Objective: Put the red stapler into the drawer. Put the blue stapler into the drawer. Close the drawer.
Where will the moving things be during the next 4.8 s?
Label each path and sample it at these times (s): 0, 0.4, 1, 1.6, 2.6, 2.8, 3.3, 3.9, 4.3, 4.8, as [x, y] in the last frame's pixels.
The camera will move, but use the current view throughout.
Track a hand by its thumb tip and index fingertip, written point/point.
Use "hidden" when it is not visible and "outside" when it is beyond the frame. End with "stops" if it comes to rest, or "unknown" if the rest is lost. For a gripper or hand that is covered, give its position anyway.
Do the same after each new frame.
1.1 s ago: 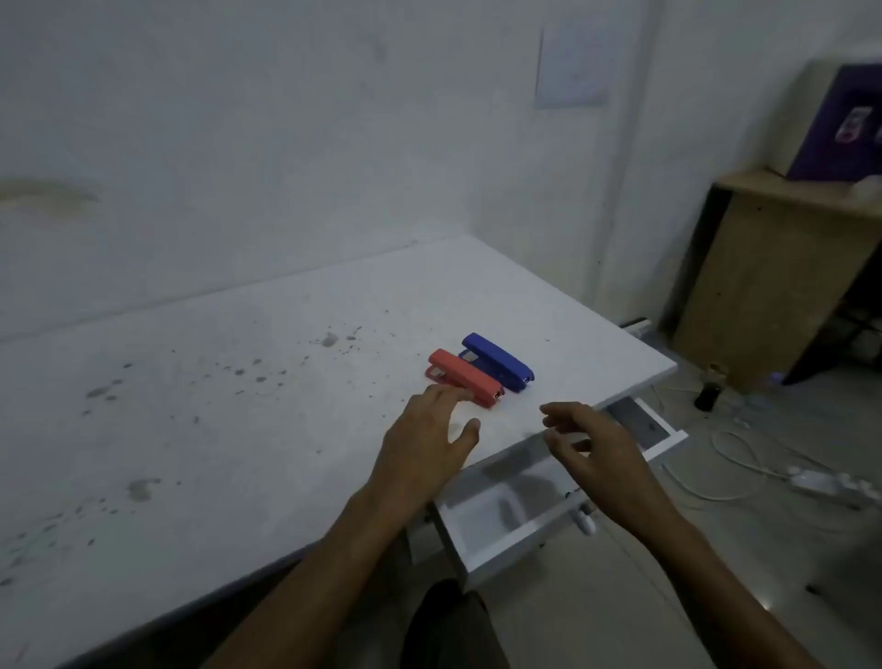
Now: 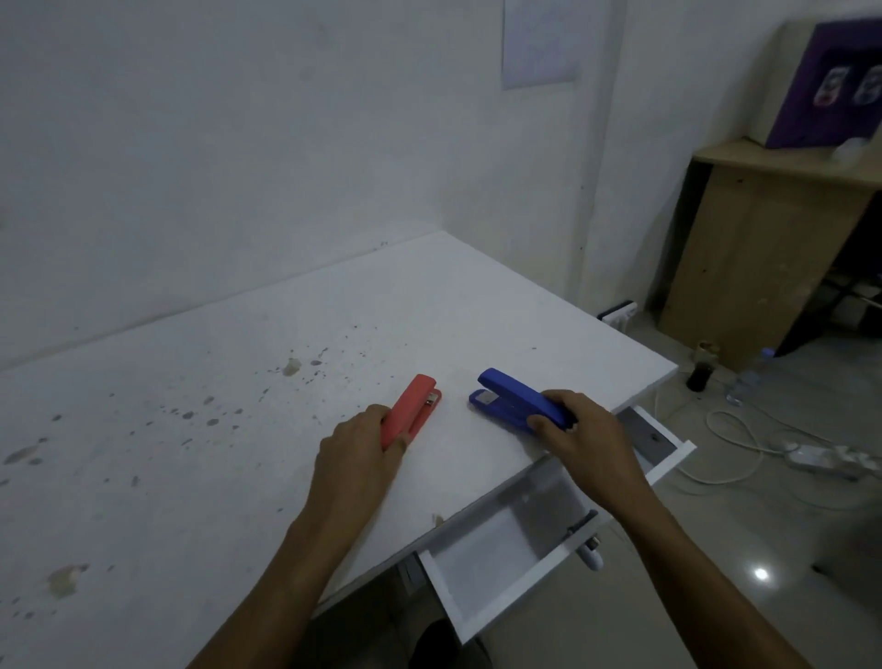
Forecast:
red stapler: [409, 411] [448, 440] [498, 505] [518, 550] [538, 571] [545, 573] [545, 573] [545, 573] hidden hidden
blue stapler: [521, 403] [616, 465] [595, 467] [578, 473] [592, 480] [592, 480] [592, 480] [592, 480] hidden hidden
white desk drawer: [551, 521] [551, 521] [551, 521] [551, 521] [551, 521] [551, 521] [558, 515] [551, 506] [539, 484] [503, 473]
left hand: [410, 432]/[388, 412] [442, 456]/[425, 424] [488, 520]/[471, 475] [506, 557]/[487, 509] [531, 572]/[518, 523] [536, 575]/[519, 515] [472, 505]/[464, 448] [468, 496]/[459, 442] stops
right hand: [533, 414]/[537, 394] [632, 478]/[624, 454] [600, 465]/[601, 457] [591, 463]/[595, 464] [615, 570]/[613, 552] [597, 564]/[595, 558] [600, 567]/[584, 568] [587, 539]/[569, 534] [563, 509]/[545, 491] [520, 465]/[504, 453]

